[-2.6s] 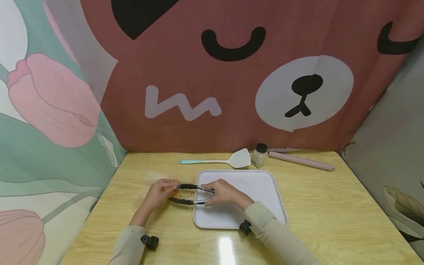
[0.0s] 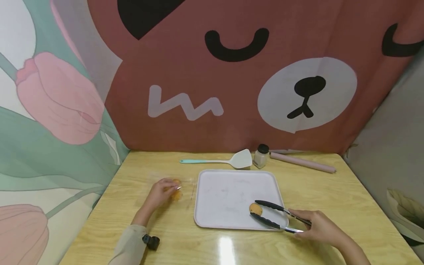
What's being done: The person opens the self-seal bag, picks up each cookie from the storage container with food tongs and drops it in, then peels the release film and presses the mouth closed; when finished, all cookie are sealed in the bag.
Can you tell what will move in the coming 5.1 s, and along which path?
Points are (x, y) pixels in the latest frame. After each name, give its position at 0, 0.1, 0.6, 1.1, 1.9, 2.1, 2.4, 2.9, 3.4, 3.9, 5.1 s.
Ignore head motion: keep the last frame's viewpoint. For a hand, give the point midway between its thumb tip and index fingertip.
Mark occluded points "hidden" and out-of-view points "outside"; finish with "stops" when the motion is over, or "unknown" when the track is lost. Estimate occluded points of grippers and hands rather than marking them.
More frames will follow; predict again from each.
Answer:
black-tipped metal tongs: (285, 219) (285, 220) (284, 220) (285, 220) (259, 209) (244, 203) (224, 197) (205, 196) (200, 189) (206, 188) (197, 193)
round golden cookie: (256, 209) (256, 209) (256, 209) (257, 210) (231, 201) (218, 198) (200, 194) (182, 194) (180, 189) (184, 188) hidden
right hand: (293, 222) (292, 223) (292, 224) (294, 225) (267, 212) (253, 206) (233, 200) (214, 197) (208, 191) (214, 189) (205, 194)

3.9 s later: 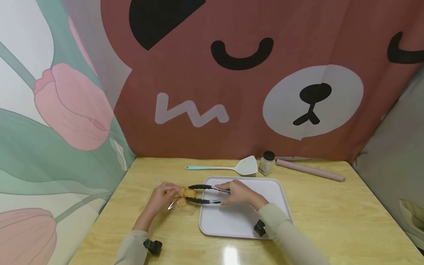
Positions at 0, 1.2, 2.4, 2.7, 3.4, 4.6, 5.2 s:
black-tipped metal tongs: (212, 194) (202, 198) (283, 202) (304, 205) hidden (319, 214) (319, 214)
right hand: (219, 195) (210, 200) (292, 205) (313, 207) unknown

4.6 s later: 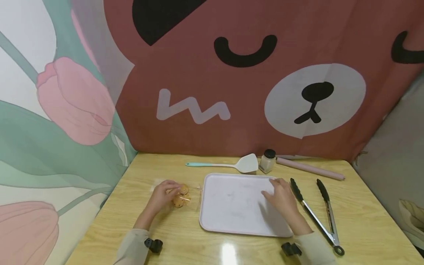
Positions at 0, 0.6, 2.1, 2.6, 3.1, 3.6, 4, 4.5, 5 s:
left hand: (182, 188) (184, 191) (198, 185) stops
right hand: (267, 186) (206, 184) (202, 181) (199, 183) stops

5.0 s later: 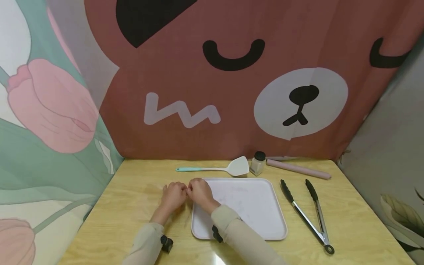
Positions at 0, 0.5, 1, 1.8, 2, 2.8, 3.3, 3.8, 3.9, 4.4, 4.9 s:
thin release film strip: hidden hidden hidden hidden hidden (188, 213) (209, 225) (233, 223) (238, 225) (294, 213) (310, 204)
left hand: (187, 192) (187, 188) (187, 189) (186, 189) (183, 188) (179, 185) (177, 183) (174, 183) (174, 183) (176, 183) (179, 184)
right hand: (190, 191) (190, 188) (187, 188) (189, 187) (187, 189) (202, 222) (229, 234) (258, 227) (263, 225) (310, 205) (325, 199)

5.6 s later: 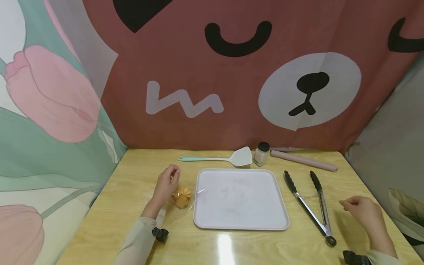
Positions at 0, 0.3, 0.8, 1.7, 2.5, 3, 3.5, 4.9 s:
clear self-seal bag: (179, 199) (180, 198) (182, 196) (208, 187) (229, 190) (235, 204) stops
left hand: (182, 172) (182, 171) (184, 170) (203, 157) (206, 175) (216, 188) (222, 185) (220, 190)
right hand: (345, 203) (328, 193) (263, 189) (227, 181) (247, 184) (256, 197) (259, 184) (264, 189)

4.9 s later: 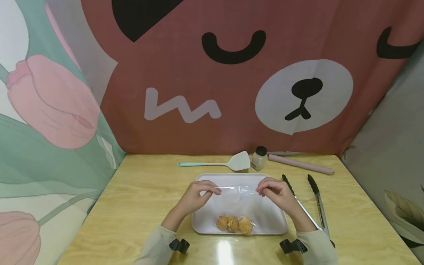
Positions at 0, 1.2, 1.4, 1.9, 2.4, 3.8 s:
clear self-seal bag: (236, 208) (237, 202) (237, 202) (239, 205) (233, 195) (172, 203)
left hand: (218, 192) (218, 187) (219, 189) (222, 192) (212, 188) (152, 185)
right hand: (262, 191) (260, 185) (261, 186) (266, 191) (260, 187) (190, 181)

